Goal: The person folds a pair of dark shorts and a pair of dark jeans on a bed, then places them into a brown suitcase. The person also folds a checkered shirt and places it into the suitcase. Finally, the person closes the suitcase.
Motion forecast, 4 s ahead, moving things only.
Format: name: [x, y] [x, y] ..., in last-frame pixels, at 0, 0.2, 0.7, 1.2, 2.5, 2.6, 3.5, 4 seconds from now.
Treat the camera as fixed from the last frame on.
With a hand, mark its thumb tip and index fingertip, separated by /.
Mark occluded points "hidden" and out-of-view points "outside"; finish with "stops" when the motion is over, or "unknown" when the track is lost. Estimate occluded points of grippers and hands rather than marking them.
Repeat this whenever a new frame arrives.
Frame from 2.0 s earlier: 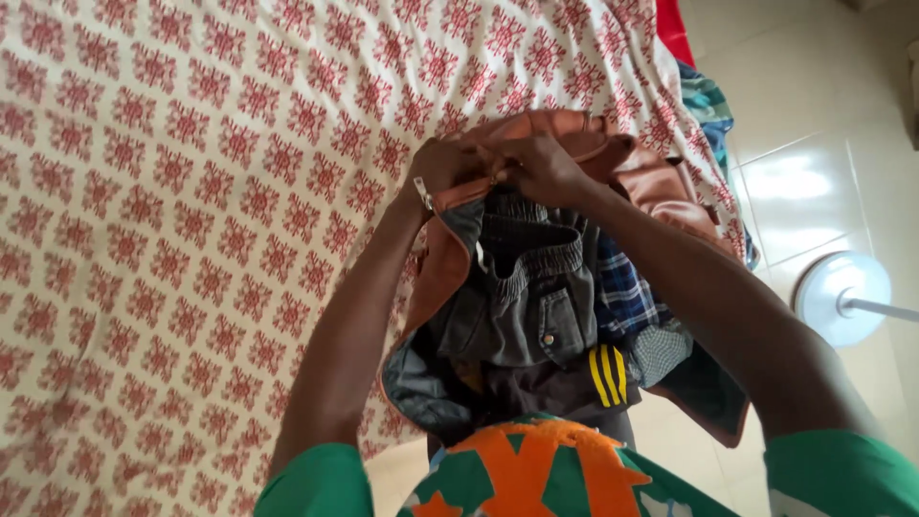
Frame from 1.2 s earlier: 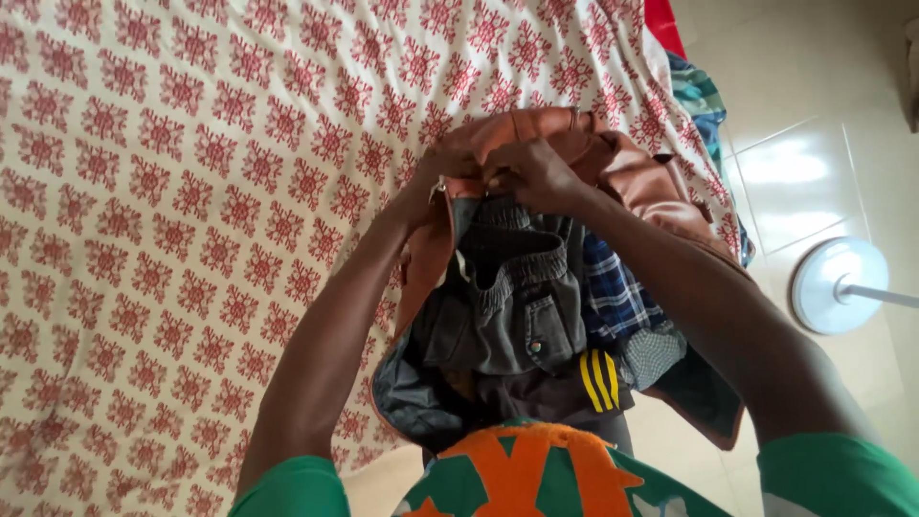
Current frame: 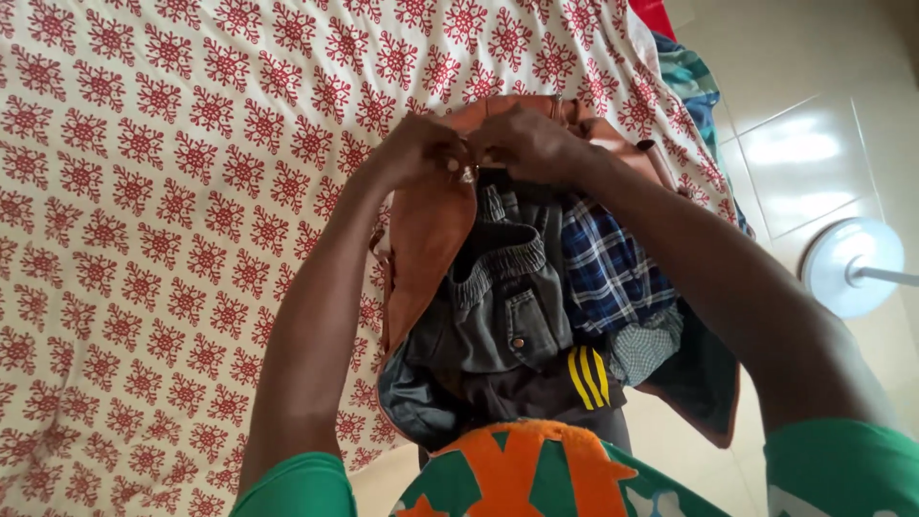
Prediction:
brown leather suitcase bag: [553, 273] [552, 272] [555, 269] [553, 269] [566, 302] [564, 296] [515, 231] [515, 231]
left hand: [450, 160]/[462, 161] [453, 163]/[463, 158] [475, 181]/[483, 168] [469, 157]/[474, 157] [433, 341]/[399, 317] [428, 353]/[396, 336] [420, 328]/[441, 330] [446, 333]/[445, 331]
right hand: [491, 159]/[475, 157] [514, 174]/[501, 172] [493, 169]/[494, 162] [522, 169]/[485, 166] [571, 338]/[562, 313] [577, 349]/[569, 325] [476, 318]/[469, 314] [460, 310]/[458, 319]

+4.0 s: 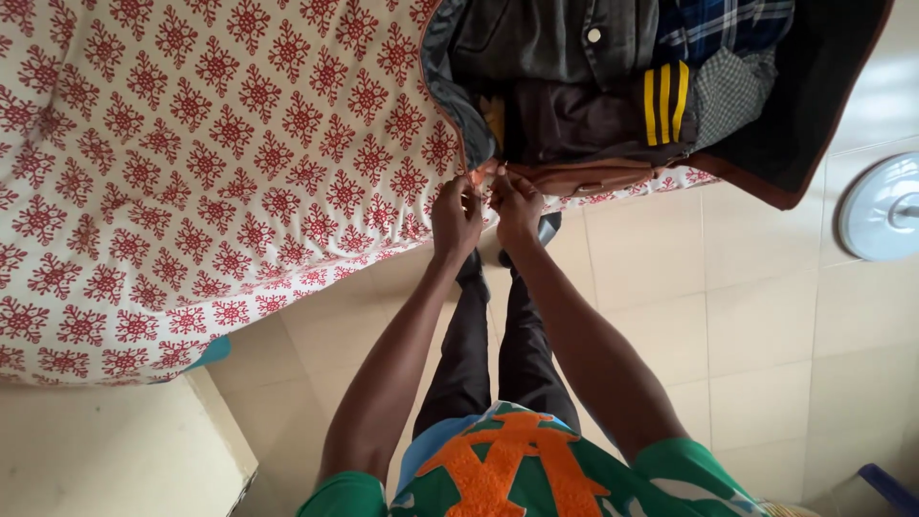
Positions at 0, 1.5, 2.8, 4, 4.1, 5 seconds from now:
left hand: [475, 189]/[474, 186] [494, 179]/[499, 179] [492, 188]/[501, 183] [498, 174]/[508, 180] [506, 177]/[518, 180] [522, 179]/[541, 197]
right hand: [502, 167]/[495, 178] [564, 141]/[567, 124] [510, 183]/[508, 183] [552, 196]/[547, 207] [554, 193]/[547, 202] [576, 196]/[565, 202]

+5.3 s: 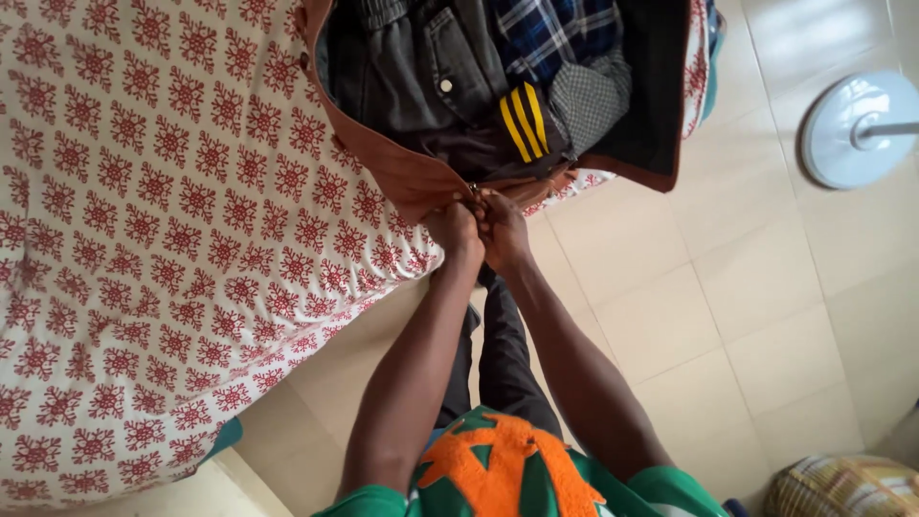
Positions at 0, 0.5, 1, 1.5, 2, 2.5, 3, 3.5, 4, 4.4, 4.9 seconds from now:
brown leather suitcase bag: [491, 89] [490, 92] [498, 100] [502, 99] [499, 96] [493, 95] [490, 92] [502, 74] [514, 71] [526, 69] [536, 63]
left hand: [460, 190]/[465, 192] [568, 191]/[565, 194] [586, 186]/[587, 181] [593, 186]/[587, 184] [588, 185]/[585, 185] [586, 185]/[587, 181] [584, 176]/[582, 173] [544, 181]/[532, 193] [413, 153]/[395, 163] [473, 162]/[441, 176] [482, 163]/[449, 183]
right hand: [488, 188]/[477, 195] [616, 188]/[637, 180] [615, 184]/[618, 176] [624, 186]/[616, 177] [633, 184]/[622, 174] [587, 191]/[592, 175] [571, 192]/[571, 172] [596, 167]/[611, 145] [606, 151]/[632, 121] [624, 116]/[610, 108] [658, 103]/[604, 100]

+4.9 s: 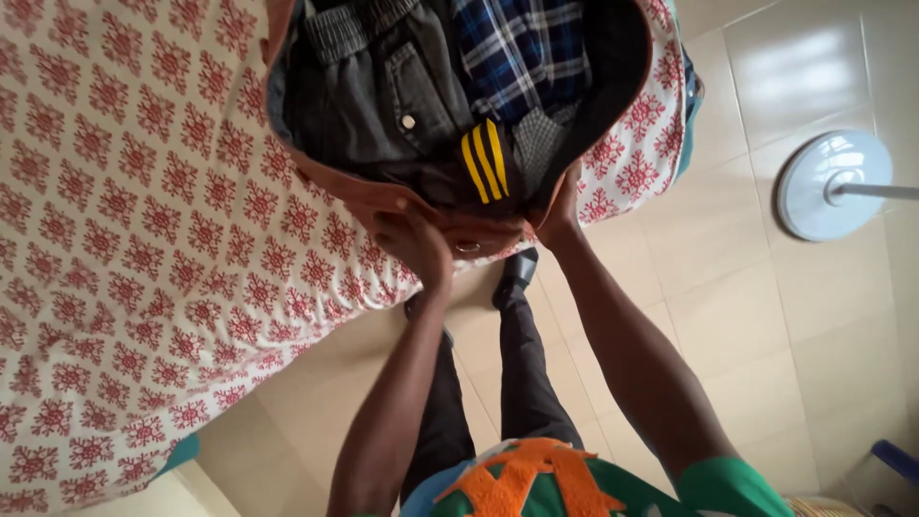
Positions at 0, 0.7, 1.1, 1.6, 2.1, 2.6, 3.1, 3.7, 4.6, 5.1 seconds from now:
brown leather suitcase bag: [454, 106] [438, 99] [427, 98] [411, 97] [411, 100] [406, 98] [404, 97] [403, 100] [421, 106] [436, 113]
left hand: [397, 208]/[373, 223] [494, 140]/[499, 132] [523, 196]/[521, 191] [512, 191]/[509, 186] [514, 178]/[510, 189] [519, 187]/[510, 192] [514, 191]/[508, 190] [512, 186]/[506, 196] [480, 214]/[477, 208] [470, 217]/[462, 211]
right hand: [578, 150]/[534, 141] [561, 175]/[562, 163] [529, 204]/[530, 182] [525, 205]/[532, 179] [527, 204]/[531, 195] [523, 210]/[522, 182] [524, 200]/[523, 181] [522, 217]/[511, 186] [510, 214]/[517, 201] [515, 220]/[519, 210]

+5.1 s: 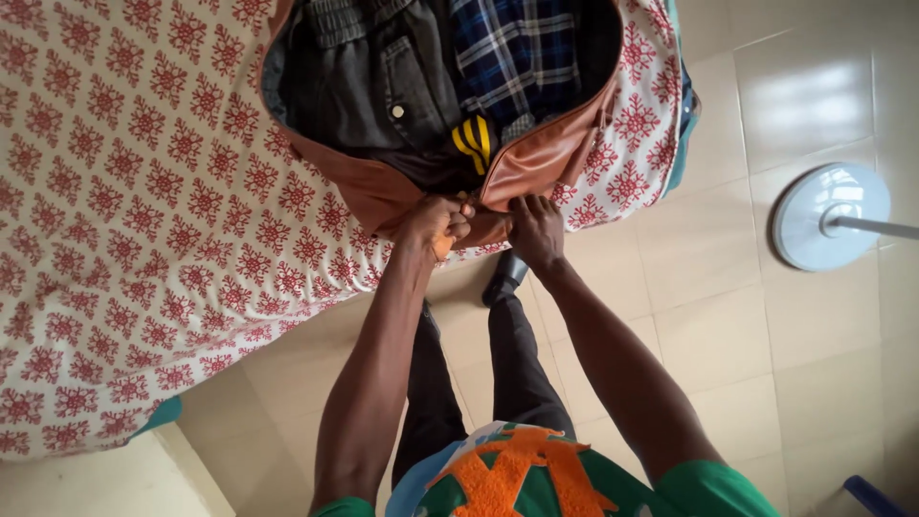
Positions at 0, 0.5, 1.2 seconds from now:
brown leather suitcase bag: [442, 103] [446, 110] [445, 127]
left hand: [466, 208]/[459, 200] [472, 217]/[478, 211] [467, 200]/[466, 206]
right hand: [510, 215]/[513, 205] [479, 218]/[486, 209] [476, 231]/[480, 231]

